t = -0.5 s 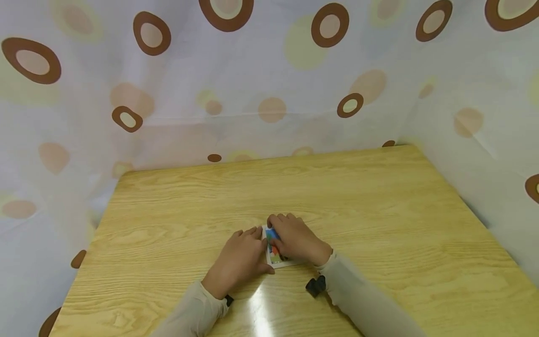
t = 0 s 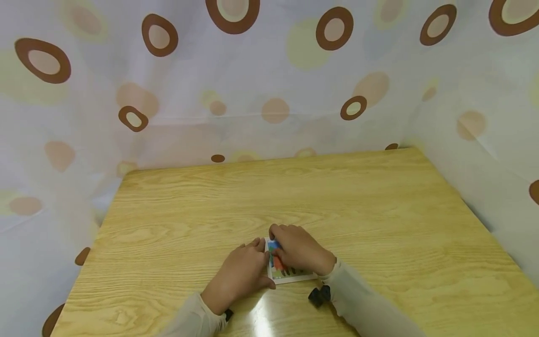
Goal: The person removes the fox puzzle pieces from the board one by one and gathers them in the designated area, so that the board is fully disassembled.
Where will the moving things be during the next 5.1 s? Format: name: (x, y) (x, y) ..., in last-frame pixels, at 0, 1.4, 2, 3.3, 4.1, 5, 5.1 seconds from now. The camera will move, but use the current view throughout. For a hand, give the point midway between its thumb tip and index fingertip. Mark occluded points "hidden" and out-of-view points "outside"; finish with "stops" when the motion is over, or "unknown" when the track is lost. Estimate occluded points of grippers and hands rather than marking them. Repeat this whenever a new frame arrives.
sky and treetop corner puzzle piece: (274, 246) (272, 246) (273, 242) (308, 218) stops
right hand: (279, 241) (276, 242) (278, 238) (312, 213) (312, 212) (295, 228) (293, 231)

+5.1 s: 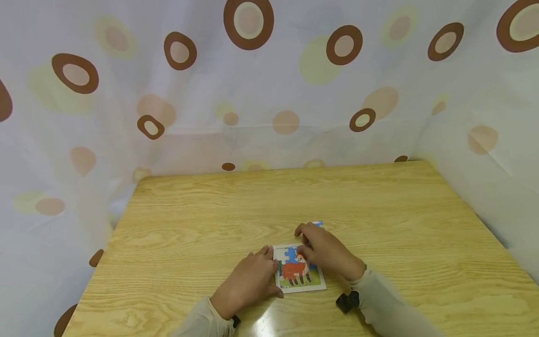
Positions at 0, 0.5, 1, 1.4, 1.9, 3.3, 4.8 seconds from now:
sky and fox ear puzzle piece: (291, 254) (291, 254) (291, 254) (291, 253) (291, 253) (323, 228) (335, 225)
right hand: (301, 240) (297, 247) (298, 249) (298, 248) (298, 247) (328, 224) (341, 219)

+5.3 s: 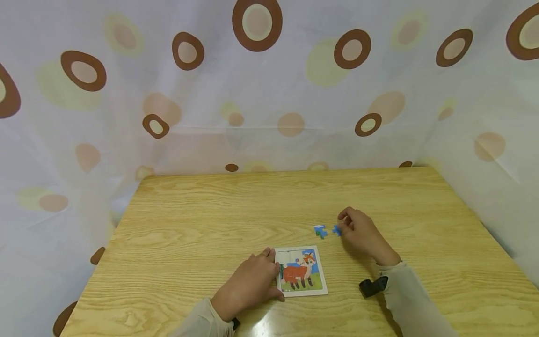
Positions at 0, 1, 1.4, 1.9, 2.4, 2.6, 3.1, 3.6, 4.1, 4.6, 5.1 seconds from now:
fox face corner puzzle piece: (309, 256) (309, 256) (309, 256) (310, 256) (309, 256) (310, 256) (311, 256) (319, 242) (343, 230) (362, 224) (366, 224)
right hand: (340, 221) (317, 243) (315, 249) (315, 253) (314, 251) (314, 251) (314, 250) (321, 236) (343, 224) (363, 218) (368, 221)

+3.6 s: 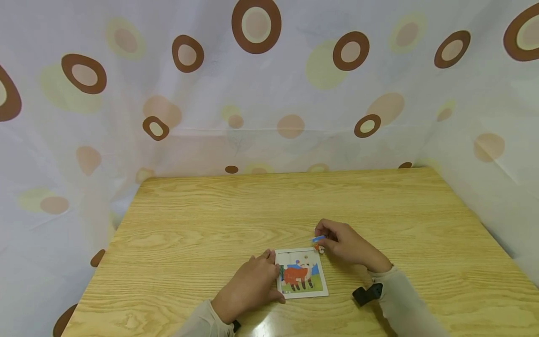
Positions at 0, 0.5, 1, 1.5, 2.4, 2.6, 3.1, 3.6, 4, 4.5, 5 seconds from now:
fox face corner puzzle piece: (319, 243) (343, 231) (362, 225) (366, 225) hidden hidden (365, 227) stops
left hand: (288, 281) (288, 282) (288, 281) (288, 282) (286, 286) (287, 280) (286, 267) stops
right hand: (321, 237) (343, 225) (363, 219) (368, 221) (358, 218) (347, 220) (314, 238) (296, 258) (293, 264) (296, 266) (297, 265)

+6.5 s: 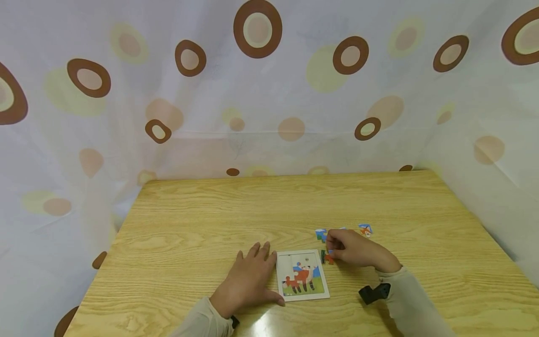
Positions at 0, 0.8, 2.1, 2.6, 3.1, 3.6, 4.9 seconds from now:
red fox torso puzzle piece: (302, 273) (302, 273) (302, 273) (302, 273) (300, 273) (300, 272) (315, 264)
right hand: (332, 248) (336, 250) (315, 250) (307, 258) (303, 265) (301, 264) (316, 250)

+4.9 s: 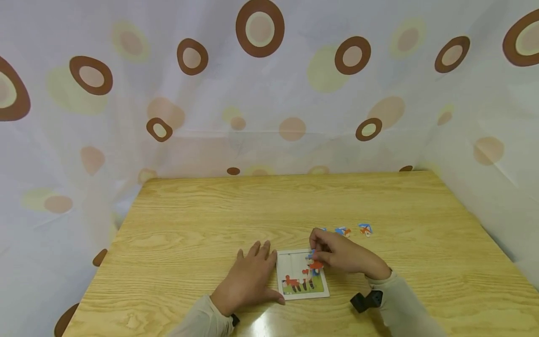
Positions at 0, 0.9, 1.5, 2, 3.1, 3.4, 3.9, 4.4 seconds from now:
red fox torso puzzle piece: (315, 263) (349, 249) (349, 252) (348, 252) hidden hidden hidden hidden
right hand: (317, 249) (351, 238) (352, 242) (350, 242) (326, 242) (319, 249) (316, 254) (316, 263)

